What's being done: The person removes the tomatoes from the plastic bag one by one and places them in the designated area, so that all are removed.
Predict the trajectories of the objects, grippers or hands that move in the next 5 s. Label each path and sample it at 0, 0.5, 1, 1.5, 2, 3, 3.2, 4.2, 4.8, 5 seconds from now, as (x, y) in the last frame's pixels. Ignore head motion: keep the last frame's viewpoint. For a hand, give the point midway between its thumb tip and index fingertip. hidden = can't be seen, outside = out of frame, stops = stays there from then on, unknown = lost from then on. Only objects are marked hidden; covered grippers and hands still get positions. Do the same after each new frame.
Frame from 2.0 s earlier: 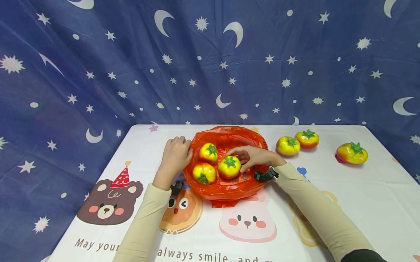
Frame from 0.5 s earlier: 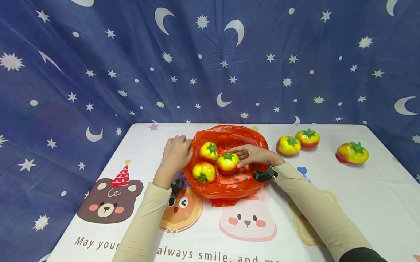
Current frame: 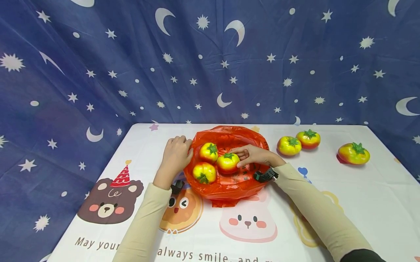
yellow-red tomato: (228, 163) (228, 161) (230, 159) (233, 157) (239, 154) (257, 150) (261, 150) (287, 145) (307, 140) (314, 139)
right hand: (231, 160) (232, 157) (234, 156) (238, 154) (243, 152) (260, 147) (264, 147) (293, 140) (314, 137) (321, 136)

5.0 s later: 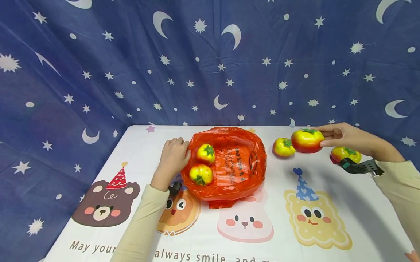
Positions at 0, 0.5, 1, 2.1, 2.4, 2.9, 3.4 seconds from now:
yellow-red tomato: (308, 140) (320, 142) (326, 145) (332, 155) (331, 156) (328, 158) (326, 160)
right hand: (315, 137) (328, 141) (334, 144) (337, 153) (335, 156) (334, 157) (332, 158)

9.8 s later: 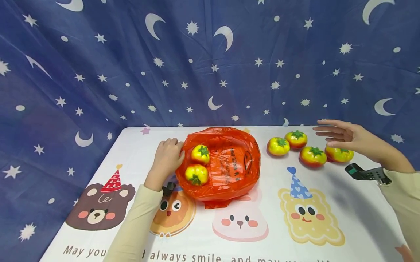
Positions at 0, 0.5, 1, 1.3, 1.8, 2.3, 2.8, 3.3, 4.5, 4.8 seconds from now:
right hand: (319, 134) (297, 130) (273, 131) (259, 136) (239, 137) (221, 139) (211, 143) (207, 146) (204, 150) (204, 150)

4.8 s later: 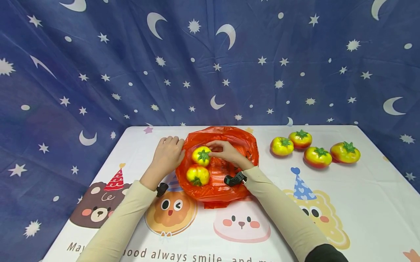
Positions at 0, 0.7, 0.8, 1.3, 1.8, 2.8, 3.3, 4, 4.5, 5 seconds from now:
yellow-red tomato: (202, 156) (202, 156) (203, 155) (206, 154) (206, 154) (204, 155) (204, 155) (206, 154) (209, 153) (214, 151)
right hand: (206, 150) (207, 151) (208, 151) (210, 149) (208, 149) (207, 153) (206, 153) (208, 152) (211, 150) (217, 149)

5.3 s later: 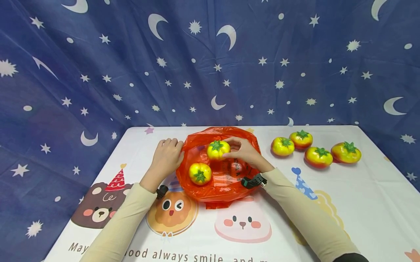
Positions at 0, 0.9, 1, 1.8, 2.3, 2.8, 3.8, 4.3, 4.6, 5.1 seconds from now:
yellow-red tomato: (219, 151) (232, 149) (233, 148) (252, 144) (265, 141) (281, 139) (320, 140) (337, 145) (345, 148) (351, 152)
right hand: (221, 149) (235, 147) (236, 146) (255, 143) (269, 140) (287, 138) (325, 140) (343, 145) (350, 147) (358, 150)

